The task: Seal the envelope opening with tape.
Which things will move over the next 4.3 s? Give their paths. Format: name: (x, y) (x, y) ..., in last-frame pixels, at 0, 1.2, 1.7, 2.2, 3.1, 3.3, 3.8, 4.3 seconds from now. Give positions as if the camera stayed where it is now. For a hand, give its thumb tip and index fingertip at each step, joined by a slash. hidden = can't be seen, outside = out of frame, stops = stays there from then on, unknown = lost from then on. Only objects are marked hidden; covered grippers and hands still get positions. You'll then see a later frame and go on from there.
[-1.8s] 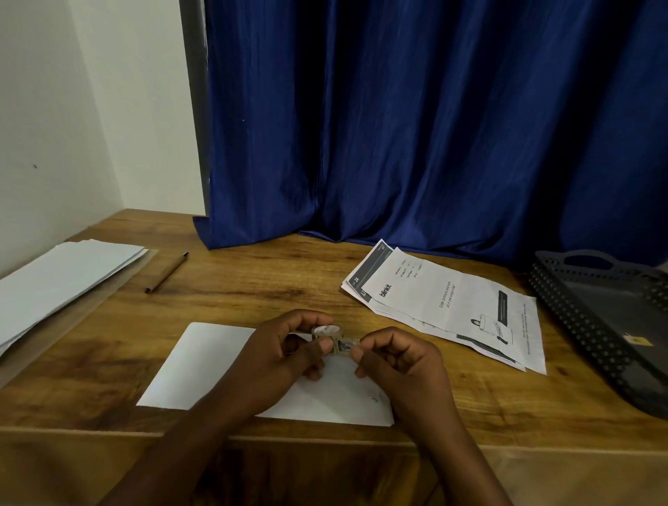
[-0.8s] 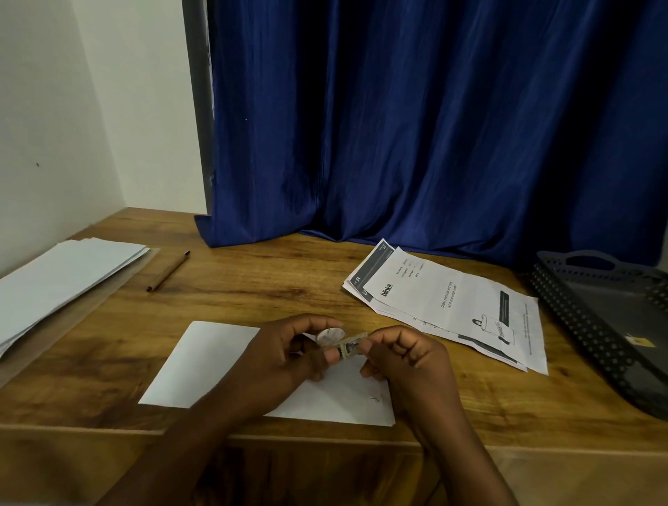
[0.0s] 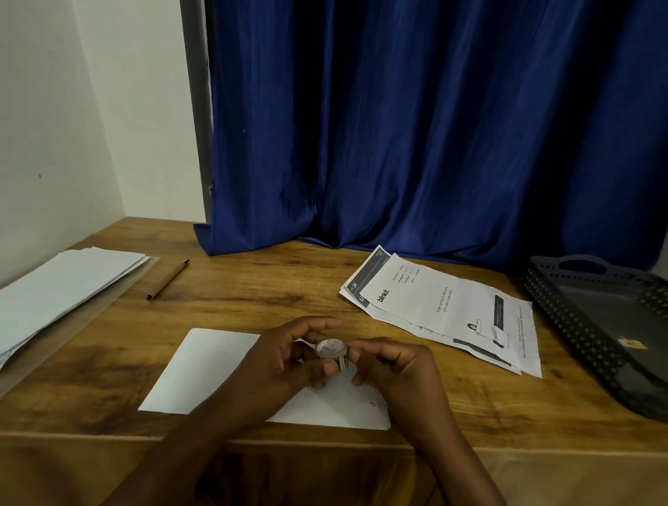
piece of printed tape: hidden hidden hidden hidden (360, 334) (358, 336) (353, 353) (350, 349)
left hand: (334, 364)/(338, 322) (332, 368)/(324, 334) (338, 373)/(329, 338) (340, 370)/(335, 336) (323, 354)/(332, 328) (331, 359)/(338, 324) (336, 373)/(335, 338) (340, 377)/(335, 335)
right hand: (353, 354)/(344, 343) (352, 354)/(352, 333) (345, 366)/(344, 342) (350, 360)/(346, 353) (381, 335)/(369, 335) (377, 336)/(368, 336) (345, 363)/(347, 348) (363, 348)/(354, 350)

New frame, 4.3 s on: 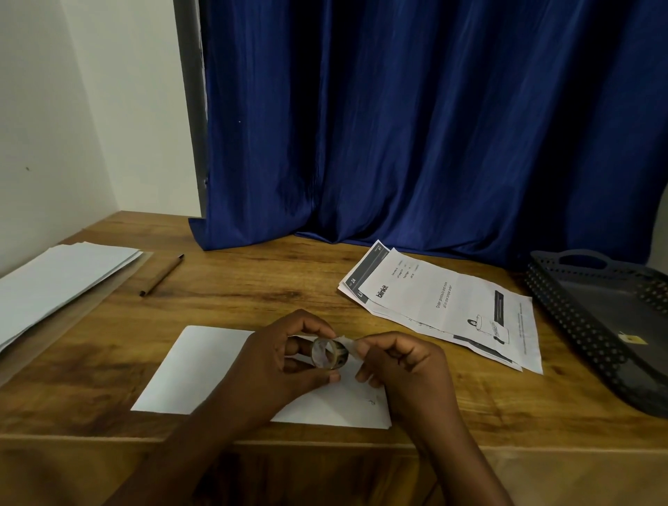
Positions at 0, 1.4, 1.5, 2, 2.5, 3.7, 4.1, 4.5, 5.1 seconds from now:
small tape roll: (329, 354) (220, 285) (221, 288) stops
piece of printed tape: (350, 346) (361, 338) (364, 336) (361, 342) (344, 348) (344, 360) stops
left hand: (338, 375)/(334, 333) (235, 293)/(236, 283) (234, 297)/(235, 289) (348, 383)/(343, 340) (342, 379)/(340, 342) (340, 386)/(344, 347) (341, 385)/(344, 355) (342, 383)/(345, 343) (341, 381)/(331, 323)
right hand: (363, 345)/(354, 347) (371, 337)/(365, 340) (373, 336)/(368, 339) (369, 339)/(366, 336) (345, 349)/(345, 352) (345, 392)/(340, 375) (346, 379)/(346, 338) (344, 382)/(350, 335) (350, 388)/(346, 374)

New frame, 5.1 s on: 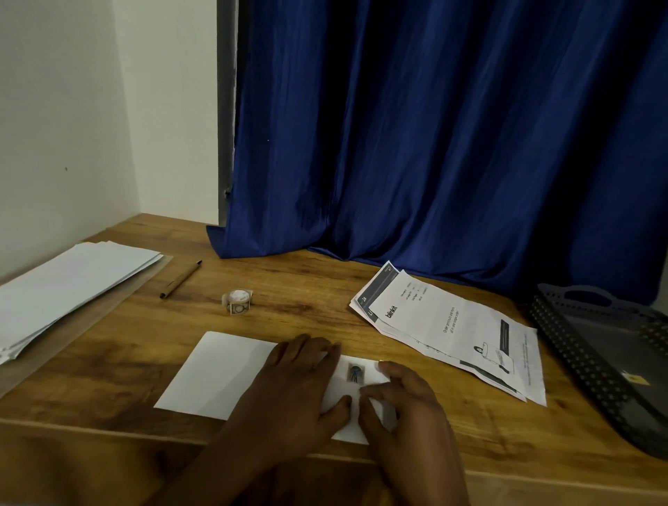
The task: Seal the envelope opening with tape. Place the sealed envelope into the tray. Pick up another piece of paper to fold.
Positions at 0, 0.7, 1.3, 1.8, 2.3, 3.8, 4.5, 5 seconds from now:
piece of printed tape: (356, 373) (365, 371) (562, 339) outside hidden hidden hidden hidden
white envelope: (281, 387) (294, 383) (496, 312) outside (638, 371) stops
blinkit printed paper sheet: (458, 329) (458, 329) (458, 329) (458, 329) (458, 329) (475, 326) (361, 406) (364, 400)
left hand: (352, 398)/(344, 339) (362, 406)/(349, 322) (405, 385)/(390, 302) (454, 410)/(437, 347) (456, 410)/(440, 357) (440, 378)/(429, 337) (286, 374)/(284, 340) (316, 391)/(319, 341)
right hand: (359, 405)/(356, 390) (350, 344)/(342, 353) (542, 314)/(539, 319) outside outside (449, 316)/(444, 313) (324, 492)/(314, 455) (318, 383)/(318, 347)

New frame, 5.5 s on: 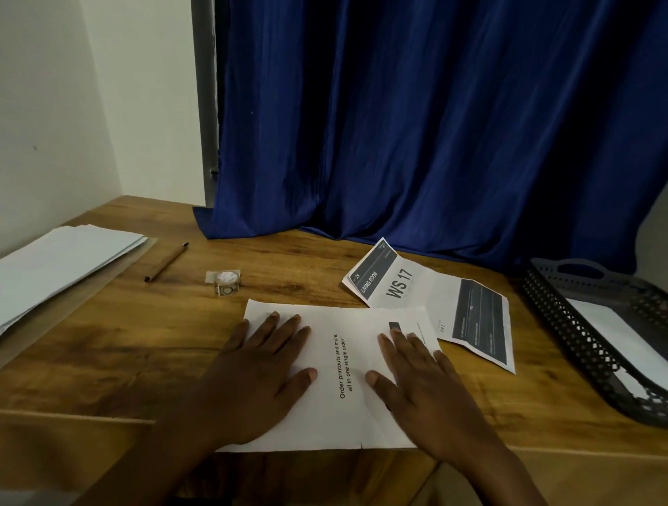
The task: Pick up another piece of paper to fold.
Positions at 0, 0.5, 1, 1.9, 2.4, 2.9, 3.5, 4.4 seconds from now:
blinkit printed paper sheet: (347, 376) (344, 387) (326, 394) (332, 373) (327, 374) (333, 376) (332, 379) (343, 356)
left hand: (312, 372)/(311, 318) (309, 378)/(302, 326) (266, 368)/(269, 330) (282, 321)/(262, 272) (311, 385)/(323, 334) (313, 386)/(323, 332) (320, 457)/(329, 355) (284, 358)/(269, 294)
right hand: (375, 374)/(380, 326) (359, 392)/(360, 364) outside/(296, 432) (386, 344)/(418, 299) (323, 392)/(322, 332) (337, 427)/(358, 338) (344, 453)/(351, 360) (388, 365)/(421, 307)

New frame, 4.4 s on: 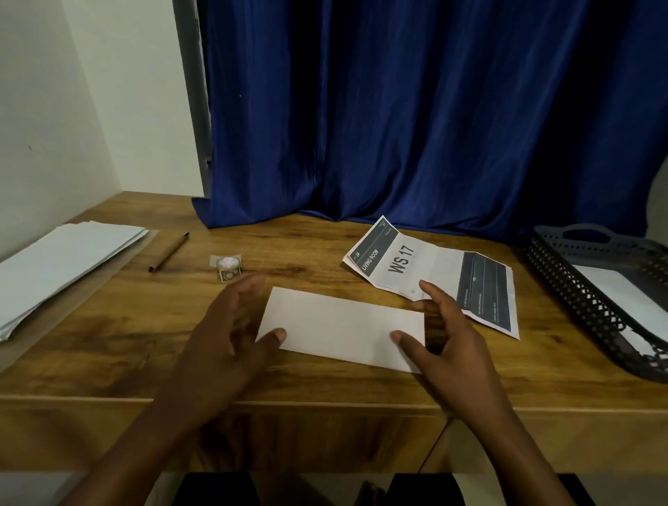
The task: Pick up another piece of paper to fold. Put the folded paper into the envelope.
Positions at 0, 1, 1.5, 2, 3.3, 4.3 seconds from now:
blinkit printed paper sheet: (342, 328) (339, 336) (343, 347) (380, 325) (350, 332) (350, 333)
white envelope: (57, 269) (57, 269) (57, 269) (57, 269) (10, 273) outside
left hand: (285, 333)/(267, 273) (333, 389)/(316, 312) (321, 382)/(325, 319) (272, 319)/(287, 281) (93, 280)/(64, 256) outside
right hand: (390, 336)/(419, 278) (353, 377)/(366, 312) (341, 439)/(352, 330) (397, 323)/(395, 331) (346, 304)/(351, 304) (344, 305)/(350, 302)

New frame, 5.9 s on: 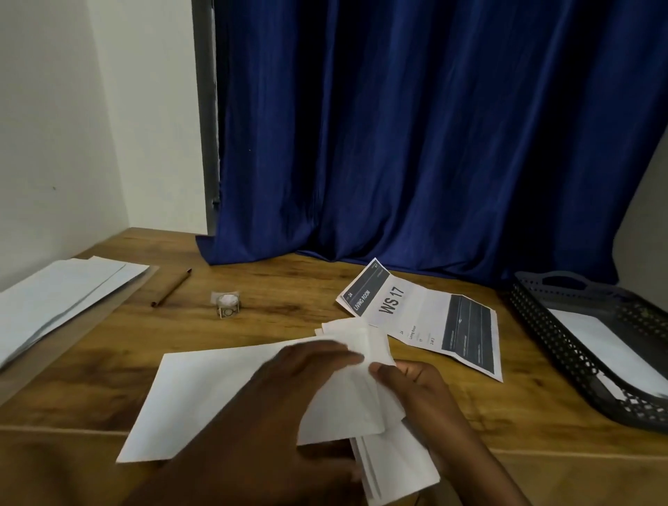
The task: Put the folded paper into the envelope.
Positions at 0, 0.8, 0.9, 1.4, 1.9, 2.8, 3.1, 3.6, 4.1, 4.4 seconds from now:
blinkit printed paper sheet: (384, 430) (394, 436) (395, 438) (397, 392) (440, 395) (380, 374) (387, 368) (376, 363) (365, 353) (361, 352)
white envelope: (261, 396) (281, 380) (283, 379) (269, 362) (252, 360) (245, 364) stops
left hand: (367, 441)/(355, 338) (366, 454)/(375, 329) (368, 453)/(378, 331) (353, 405)/(349, 312) (349, 403)/(343, 308) (347, 403)/(339, 310) (346, 401)/(335, 307) (346, 406)/(337, 311) stops
right hand: (371, 363)/(371, 396) (366, 375)/(366, 386) (364, 377)/(368, 387) (399, 360)/(409, 333) (431, 365)/(420, 367) (340, 343)/(359, 288) (417, 347)/(428, 320) (393, 350)/(392, 355) (369, 344)/(370, 362) (346, 350)/(340, 355)

